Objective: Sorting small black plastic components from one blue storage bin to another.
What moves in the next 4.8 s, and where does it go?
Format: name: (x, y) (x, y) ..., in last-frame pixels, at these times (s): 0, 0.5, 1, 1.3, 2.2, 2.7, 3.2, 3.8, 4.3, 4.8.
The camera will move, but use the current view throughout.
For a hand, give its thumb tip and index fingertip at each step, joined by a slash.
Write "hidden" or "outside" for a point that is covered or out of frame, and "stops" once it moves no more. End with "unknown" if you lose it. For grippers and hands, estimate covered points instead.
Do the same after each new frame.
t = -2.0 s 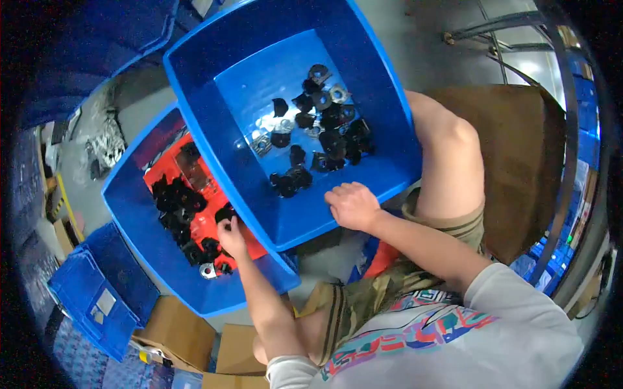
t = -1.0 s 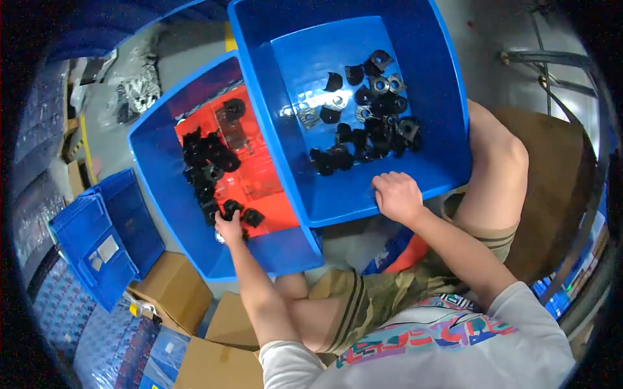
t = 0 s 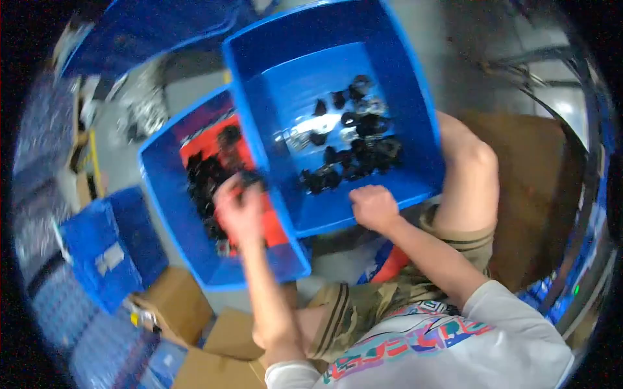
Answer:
blue plastic storage bin: (329, 115) (329, 122) (325, 123) (333, 119) (327, 115) (329, 113) (326, 115) (333, 110) (349, 106) (331, 112)
handful of black plastic components: (226, 181) (226, 181) (226, 181) (226, 181) (226, 181) (228, 179) (255, 193) (259, 206) (262, 216) hidden
left hand: (253, 190)/(237, 181) (226, 224)/(209, 226) (242, 245)/(216, 247) (249, 249)/(227, 244) (296, 162)/(288, 138) (229, 186)/(204, 172) (256, 201)/(253, 200) (262, 202)/(269, 195) (255, 220)/(251, 215) (295, 175)/(294, 168)

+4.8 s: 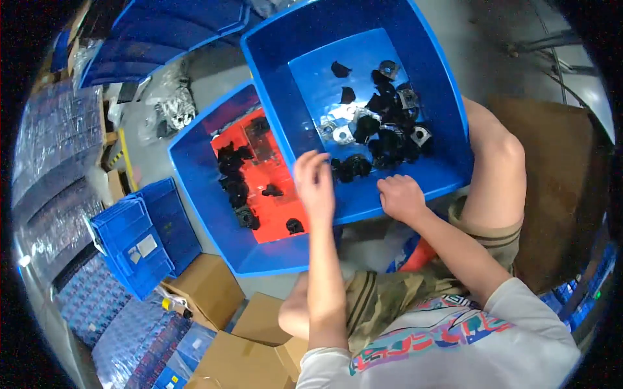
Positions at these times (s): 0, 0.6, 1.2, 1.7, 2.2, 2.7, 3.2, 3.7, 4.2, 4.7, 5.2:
black plastic component: (294, 227) (294, 227) (313, 219) hidden hidden hidden hidden hidden hidden hidden hidden
black plastic component: (259, 126) (259, 126) (259, 126) (259, 126) (259, 126) (259, 126) (259, 126) (278, 140) (318, 128) hidden hidden
black plastic component: (273, 191) (284, 196) hidden hidden hidden hidden hidden hidden hidden hidden hidden
handful of black plastic components: hidden hidden hidden hidden hidden (242, 152) (242, 152) (242, 152) (242, 152) (227, 160) (262, 164)
left hand: (321, 167)/(320, 160) (277, 204)/(269, 200) (321, 219)/(319, 216) (316, 218)/(317, 214) (297, 216)/(293, 211) (304, 183)/(295, 183) (309, 182)/(306, 174) (275, 145)/(273, 140) (311, 140)/(302, 125) (239, 152)/(220, 153) (270, 169)/(250, 162)

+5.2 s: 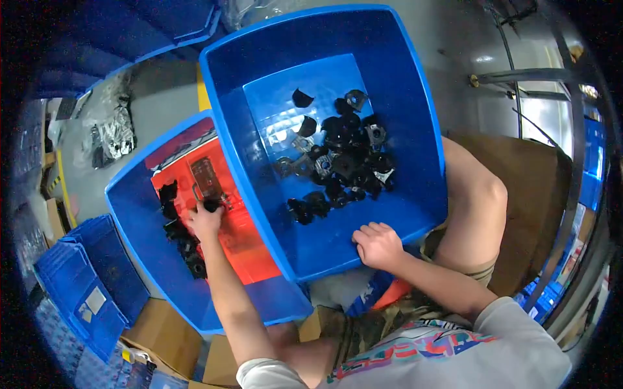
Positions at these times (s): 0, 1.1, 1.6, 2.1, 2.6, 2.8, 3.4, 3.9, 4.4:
blue plastic storage bin: (321, 138) hidden (317, 143) (324, 138) (323, 140) (322, 139) (339, 136) (319, 140) (324, 138)
handful of black plastic components: (210, 203) (308, 190) hidden hidden hidden hidden hidden hidden hidden
black plastic component: hidden (254, 253) (230, 240) (199, 228) (231, 224) (236, 223) hidden hidden hidden
left hand: (220, 209)/(197, 201) (278, 211)/(268, 190) (235, 235)/(212, 236) (205, 235)/(185, 229) (236, 226)/(223, 220) (243, 225)/(229, 215) (237, 219)/(240, 220) (243, 232)/(233, 223) (251, 202)/(250, 197)

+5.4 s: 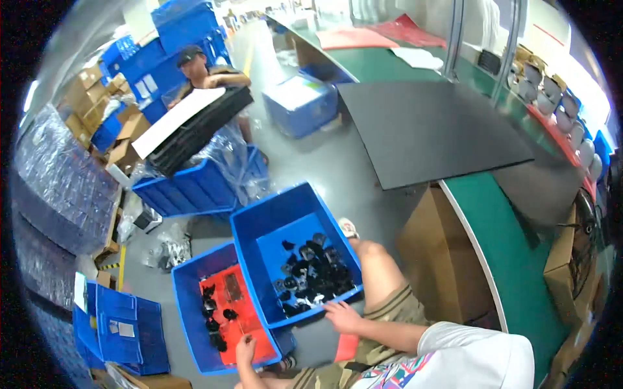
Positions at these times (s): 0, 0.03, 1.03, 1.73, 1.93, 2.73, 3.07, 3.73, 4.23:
black plastic component: (230, 314) (230, 314) (230, 314) (230, 314) (230, 314) (254, 303) (247, 323) stops
left hand: (255, 340)/(250, 335) (256, 340)/(250, 335) (243, 340)/(237, 334) (222, 343)/(224, 348) (234, 336)/(234, 339) (254, 308)/(245, 305) (265, 302)/(262, 300) (218, 300)/(209, 294) (222, 326)/(209, 321)
right hand: (333, 321)/(327, 315) (334, 321)/(328, 315) (300, 321)/(297, 309) (309, 325)/(304, 317) (310, 323)/(306, 315) (307, 326)/(303, 318) stops

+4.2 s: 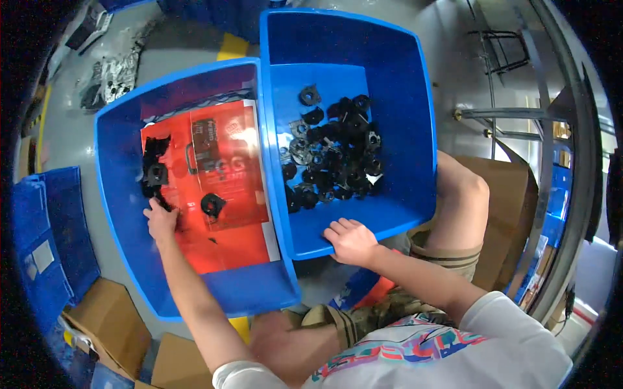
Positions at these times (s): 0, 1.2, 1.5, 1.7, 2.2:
handful of black plastic components: (160, 199) (196, 212) (194, 215) (198, 211) (326, 141)
left hand: (176, 210)/(154, 201) (200, 212)/(186, 204) (207, 222)/(185, 206) (206, 215)/(182, 209) (332, 149)/(306, 114)

